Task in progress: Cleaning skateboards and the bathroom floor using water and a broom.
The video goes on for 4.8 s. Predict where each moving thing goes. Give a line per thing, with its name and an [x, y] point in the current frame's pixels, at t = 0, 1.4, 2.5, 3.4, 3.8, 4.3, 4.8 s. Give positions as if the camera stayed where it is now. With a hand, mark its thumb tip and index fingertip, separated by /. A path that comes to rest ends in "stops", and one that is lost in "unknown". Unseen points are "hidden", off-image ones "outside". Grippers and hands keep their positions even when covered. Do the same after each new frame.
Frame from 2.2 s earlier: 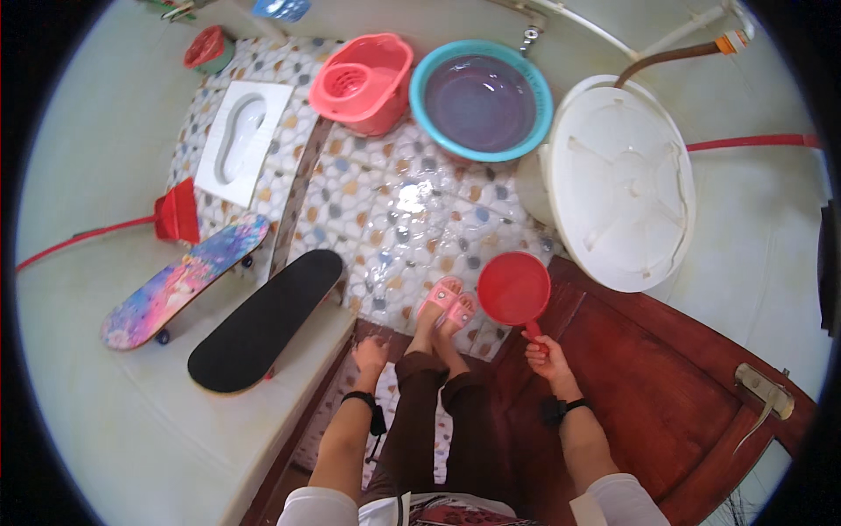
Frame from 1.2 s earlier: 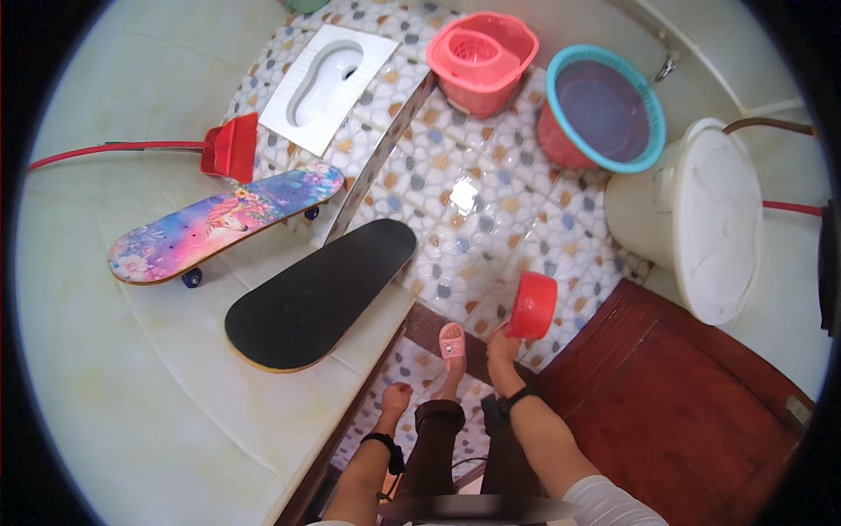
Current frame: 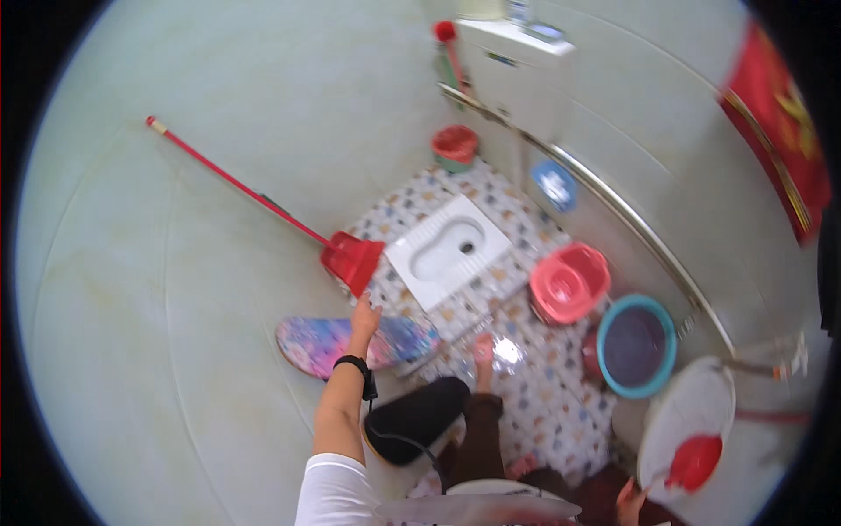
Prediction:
red long-handled broom: [263, 201] [319, 286] [470, 405] [470, 496] outside [477, 485] [569, 422]
left hand: [370, 313]/[358, 299] [240, 198]/[249, 239] outside outside outside outside [563, 513]/[508, 492]
right hand: [640, 470]/[650, 462] [411, 307]/[397, 321] [527, 397]/[526, 399] [485, 472]/[485, 475] [451, 500]/[452, 499] [511, 456]/[509, 456] [567, 403]/[573, 406]

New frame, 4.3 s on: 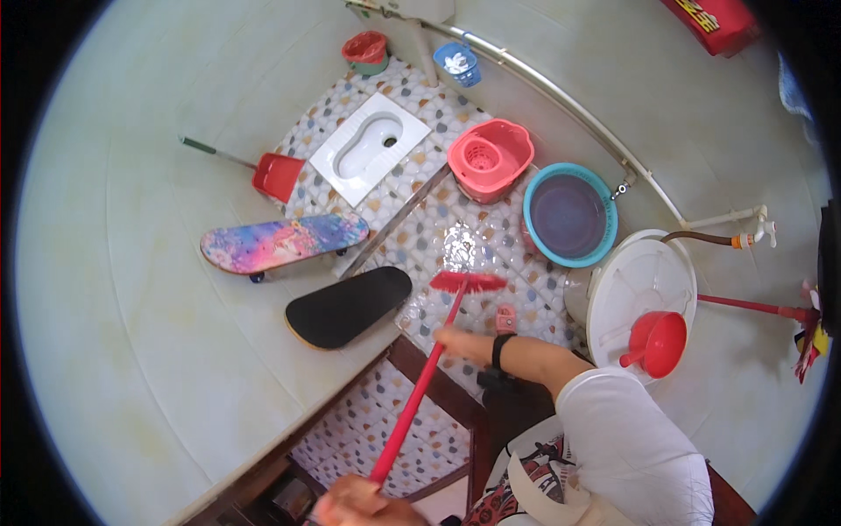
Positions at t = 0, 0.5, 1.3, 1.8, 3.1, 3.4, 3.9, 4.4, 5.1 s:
red long-handled broom: [427, 372] [511, 299] [544, 244] [437, 224] [515, 137] [484, 213] [522, 172] [507, 208] [433, 113]
black skateboard: [348, 308] [348, 308] [359, 313] [410, 377] [441, 387] stops
left hand: [355, 504]/[349, 496] [453, 368]/[380, 334] [350, 354]/[344, 355] [422, 412]/[411, 415] [449, 416]/[443, 424] [444, 414]/[436, 419] [443, 413]/[436, 418] [442, 422]/[435, 427] [446, 414]/[436, 421]
right hand: [447, 333]/[446, 333] [484, 265]/[491, 267] [519, 250]/[518, 251] [393, 251]/[395, 249] [505, 151]/[503, 151] [428, 248]/[423, 253] [460, 196]/[464, 197] [439, 237]/[441, 238] [363, 142]/[369, 140]

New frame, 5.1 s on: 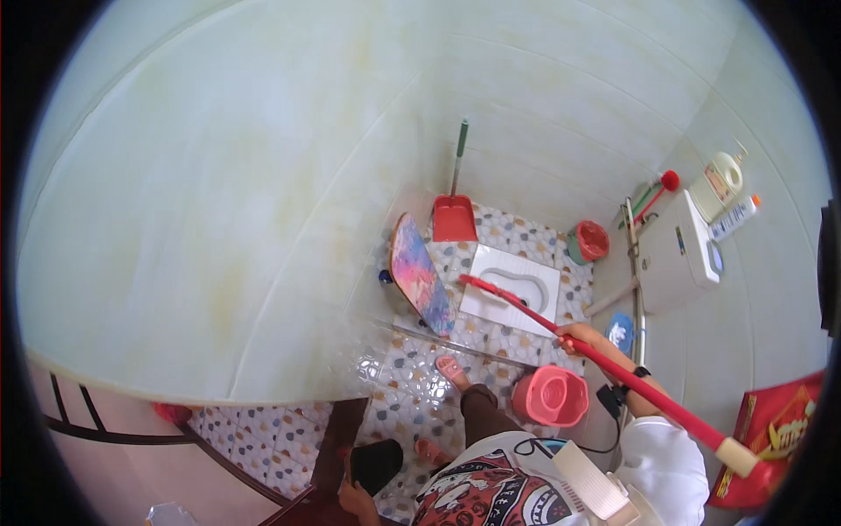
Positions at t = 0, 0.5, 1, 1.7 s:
red long-handled broom: [585, 348] [496, 179] [469, 125] [469, 125]
black skateboard: [374, 466] [388, 446] [395, 450] [384, 492]
colorful patterned skateboard: [419, 275] [419, 275] [419, 275] [450, 314]
left hand: [359, 486]/[347, 480] [369, 448]/[364, 454] [415, 484]/[405, 484] [404, 489]/[401, 490]
right hand: [557, 333]/[560, 337] [487, 170]/[477, 180] [419, 219]/[408, 208] [469, 289]/[466, 281]

